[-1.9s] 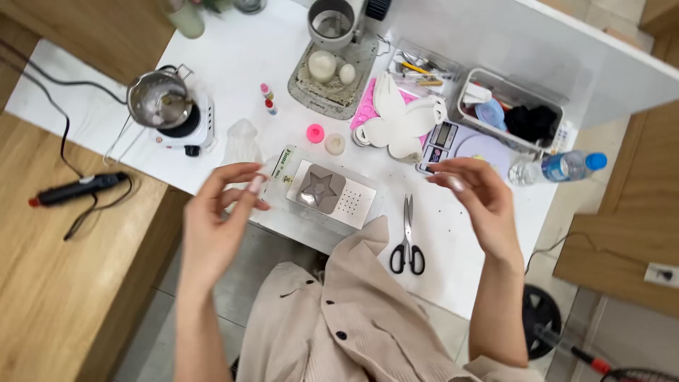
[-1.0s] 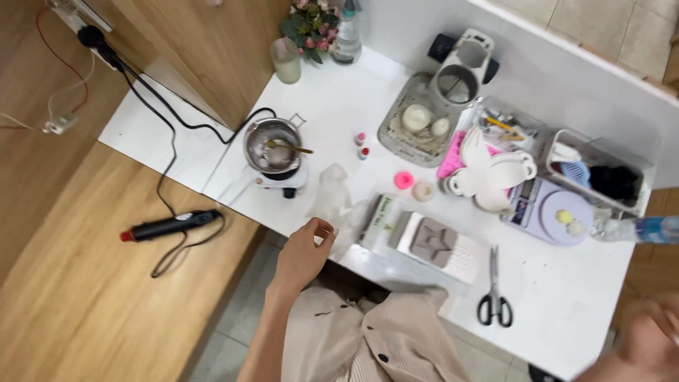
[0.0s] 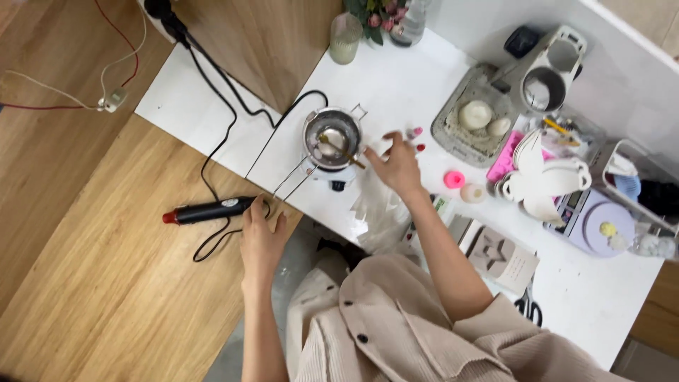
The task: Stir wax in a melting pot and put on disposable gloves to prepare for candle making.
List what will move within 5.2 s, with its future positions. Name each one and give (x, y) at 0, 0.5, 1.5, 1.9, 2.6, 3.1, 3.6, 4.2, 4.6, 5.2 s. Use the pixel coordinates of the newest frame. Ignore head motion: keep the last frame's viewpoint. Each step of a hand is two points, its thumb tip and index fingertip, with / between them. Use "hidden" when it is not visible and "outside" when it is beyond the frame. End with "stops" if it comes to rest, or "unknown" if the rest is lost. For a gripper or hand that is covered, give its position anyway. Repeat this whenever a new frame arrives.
steel melting pot with wire handle: (331, 138) (333, 142) (323, 143) (327, 146) (324, 147) (329, 154) stops
small gold spoon: (342, 152) (345, 145) (314, 157) (314, 160) (339, 156) stops
translucent disposable glove: (377, 204) (377, 204) (377, 204) (377, 204) (377, 204) (377, 204) (370, 213) (421, 210) (451, 220) (494, 238)
left hand: (283, 214)/(261, 197) (281, 197)/(265, 176) (291, 206)/(289, 175) (290, 207)/(288, 176) (287, 208)/(286, 177) (285, 199)/(276, 167) (355, 257)/(361, 242) (400, 217)/(398, 195) (425, 200)/(425, 181) (470, 264)/(489, 211)
right hand: (366, 151)/(386, 140) (366, 155)/(369, 155) (315, 159)/(327, 168) (316, 162)/(324, 169) (356, 156)/(360, 153) (391, 198)/(399, 189) (375, 200)/(385, 192) (467, 226)/(459, 216) (497, 257)/(493, 257) (524, 265)/(551, 245)

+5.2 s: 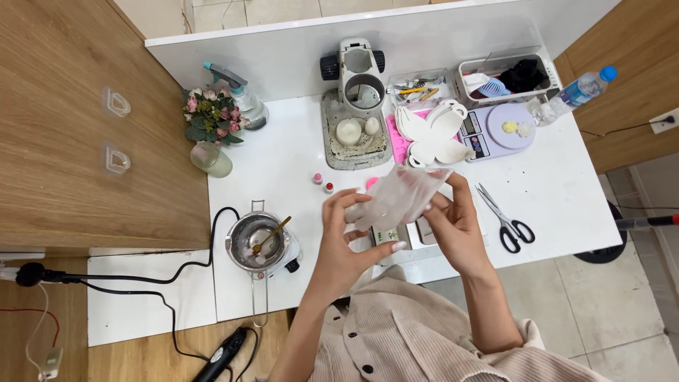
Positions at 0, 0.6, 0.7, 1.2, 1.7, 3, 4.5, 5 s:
translucent disposable glove: hidden (523, 12) (522, 13) (591, 41) (645, 67) outside (651, 171) outside
left hand: (393, 244)/(368, 199) (385, 180)/(373, 164) (374, 177)/(363, 163) (408, 173)/(400, 158) (411, 172)/(427, 152) (446, 181)/(452, 174) (441, 197)/(441, 181) (435, 204)/(431, 186)
right hand: (428, 204)/(429, 174) (419, 163)/(415, 152) (421, 162)/(416, 144) (431, 185)/(419, 149) (436, 186)/(436, 146) (535, 131)/(532, 140) (501, 177)/(494, 158) (520, 177)/(526, 179)

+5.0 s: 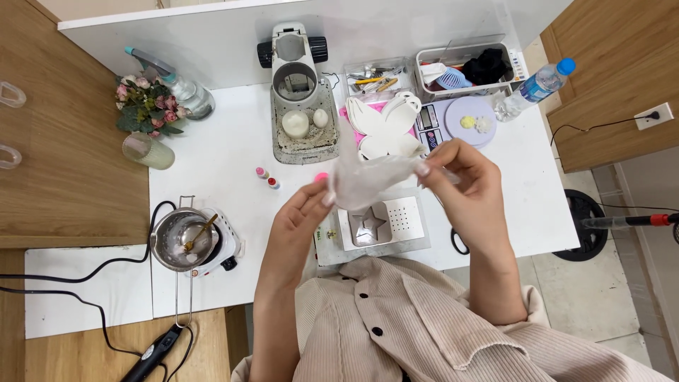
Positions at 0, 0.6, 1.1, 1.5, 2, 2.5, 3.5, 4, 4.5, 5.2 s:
translucent disposable glove: (366, 178) (362, 178) (362, 187) (355, 191) (365, 194) (373, 195) (347, 189) (367, 192) (358, 199) (353, 195)
left hand: (330, 202)/(335, 182) (330, 187)/(333, 181) (318, 188)/(327, 179) (343, 192)/(330, 183) (370, 212)/(347, 186) (364, 209)/(348, 187) (361, 205)/(338, 186) (364, 208)/(345, 188) (364, 210)/(345, 183) (346, 197)/(339, 193)
right hand: (414, 175)/(420, 177) (421, 168)/(428, 192) (412, 177)/(402, 173) (394, 187)/(391, 173) (399, 170)/(404, 180) (449, 147)/(433, 159) (387, 201)/(379, 181) (428, 153)/(422, 155) (413, 166)/(412, 142) (382, 193)/(382, 188)

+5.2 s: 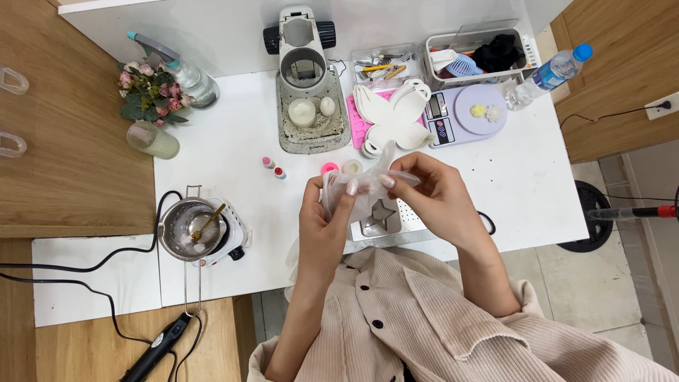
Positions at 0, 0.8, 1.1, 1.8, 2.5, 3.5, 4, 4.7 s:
translucent disposable glove: (359, 187) (352, 190) (341, 182) (352, 188) (361, 195) (373, 199) (355, 188) (341, 182)
left hand: (352, 188)/(345, 185) (337, 190)/(340, 163) (354, 196)/(331, 171) (368, 206)/(344, 173) (358, 206)/(356, 180) (370, 212)/(367, 176) (364, 197)/(350, 170) (365, 201)/(343, 188)
right hand: (389, 184)/(389, 180) (382, 193)/(390, 171) (392, 175)/(389, 152) (377, 182)/(374, 159) (388, 189)/(401, 168) (396, 188)/(409, 178) (409, 180)/(416, 165) (399, 188)/(392, 173)

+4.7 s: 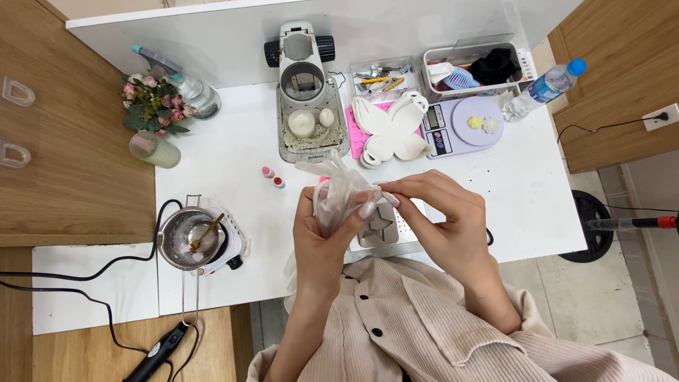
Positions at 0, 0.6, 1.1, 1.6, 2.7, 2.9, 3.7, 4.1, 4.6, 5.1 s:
translucent disposable glove: (339, 191) (341, 194) (325, 203) (342, 203) (339, 198) (341, 199) (329, 206) (331, 209) (312, 222) (280, 216)
left hand: (363, 209)/(341, 196) (356, 218)/(344, 215) (335, 218)/(323, 203) (345, 229)/(339, 195) (361, 219)/(341, 210) (362, 218)/(343, 211) (349, 222)/(330, 212) (345, 221)/(327, 214) (308, 220)/(303, 219) (259, 210)/(259, 212)
right hand: (397, 197)/(389, 182) (390, 206)/(385, 201) (430, 181)/(423, 168) (390, 201)/(383, 180) (396, 225)/(388, 210) (397, 220)/(390, 205) (390, 208)/(385, 178) (374, 213)/(381, 206) (363, 209)/(359, 195) (386, 162)/(395, 145)

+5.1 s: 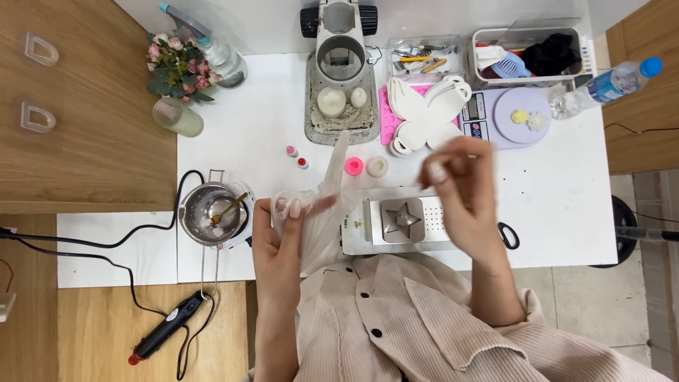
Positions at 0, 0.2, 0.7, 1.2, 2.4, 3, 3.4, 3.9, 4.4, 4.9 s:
translucent disposable glove: (315, 215) (318, 206) (307, 182) (349, 194) (439, 241) (408, 244) (421, 245) (407, 228) (387, 171) (389, 213)
left hand: (294, 208)/(294, 209) (284, 201)/(292, 197) (245, 182)/(263, 180) (296, 187)/(319, 172) (428, 242)/(436, 233) (411, 246)/(413, 239) (413, 241)/(420, 234) (375, 209)/(390, 189) (330, 218)/(325, 176) (370, 244)/(355, 190)
right hand: (437, 170)/(451, 154) (364, 206)/(361, 156) (367, 163)/(371, 142) (408, 196)/(409, 148) (508, 239)/(519, 205) (510, 242)/(508, 229) (469, 271)/(472, 234) (509, 215)/(514, 208) (526, 167)/(520, 164) (456, 184)/(461, 143)

